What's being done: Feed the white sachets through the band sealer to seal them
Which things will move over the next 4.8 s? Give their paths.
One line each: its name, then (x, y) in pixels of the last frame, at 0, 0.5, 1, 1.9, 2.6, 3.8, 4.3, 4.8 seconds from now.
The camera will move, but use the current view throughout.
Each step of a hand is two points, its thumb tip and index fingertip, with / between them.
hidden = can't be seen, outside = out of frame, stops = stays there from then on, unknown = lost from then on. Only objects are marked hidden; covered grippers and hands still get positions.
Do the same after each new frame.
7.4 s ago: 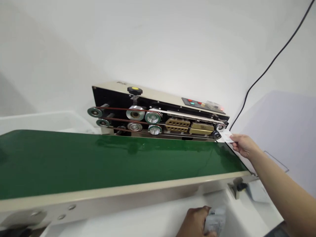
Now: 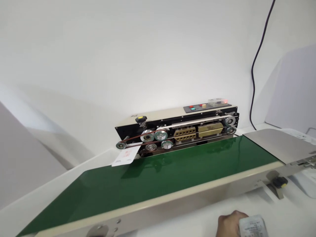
bunch of white sachets: hidden (251, 227) (255, 229) (253, 219) (252, 220) (252, 227) (254, 226) (255, 226)
white sachet with black print: hidden hidden hidden hidden hidden (308, 162) (247, 128) (270, 134)

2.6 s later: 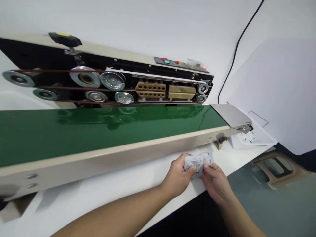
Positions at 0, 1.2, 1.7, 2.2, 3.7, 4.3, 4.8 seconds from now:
bunch of white sachets: (197, 164) (195, 168) (196, 168) (197, 168) (193, 194) (190, 197) (192, 174)
white sachet with black print: hidden (249, 123) (213, 96) (228, 97) (209, 179) (210, 180) (253, 103)
left hand: (195, 167)/(194, 162) (194, 172)/(197, 170) (193, 174)/(195, 167) (193, 173)/(195, 158) (202, 180)/(203, 183) (205, 182)/(204, 184) (193, 173)/(194, 162)
right hand: (203, 162)/(203, 161) (249, 129)/(245, 133) (225, 102)/(220, 99) (234, 109)/(230, 112) (207, 181)/(203, 186) (208, 182)/(208, 201) (250, 111)/(248, 113)

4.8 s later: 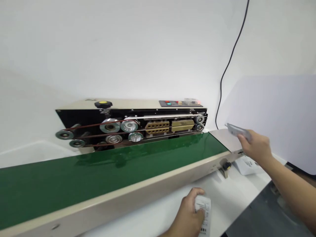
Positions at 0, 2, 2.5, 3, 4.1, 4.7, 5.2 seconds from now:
bunch of white sachets: (203, 212) (203, 206) (202, 198) (206, 206) (217, 210) (211, 212) (211, 203)
white sachet with black print: (238, 132) (182, 134) stops
left hand: (204, 211)/(203, 195) (201, 212)/(199, 189) (203, 205)/(201, 193) (207, 201)/(205, 206) (217, 206)/(211, 205) (213, 209)/(203, 202) (212, 203)/(204, 202)
right hand: (243, 135)/(242, 137) (212, 150)/(214, 140) (206, 210)/(207, 197) (210, 208)/(210, 209) (220, 206)/(226, 222) (213, 205)/(218, 219) (213, 199)/(212, 209)

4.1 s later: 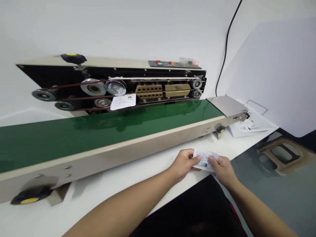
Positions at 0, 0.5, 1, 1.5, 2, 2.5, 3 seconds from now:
bunch of white sachets: (205, 160) (201, 161) (201, 156) (224, 144) (215, 89) (202, 92) (195, 93)
left hand: (205, 156)/(201, 157) (202, 159)/(195, 155) (202, 154)/(195, 155) (203, 160)/(199, 159) (199, 164)/(200, 161) (199, 166)/(203, 161) (200, 166)/(202, 163)
right hand: (209, 157)/(212, 168) (203, 157)/(206, 166) (203, 153)/(202, 160) (225, 141)/(220, 139) (218, 92)/(217, 90) (208, 92)/(207, 92) (201, 93)/(200, 92)

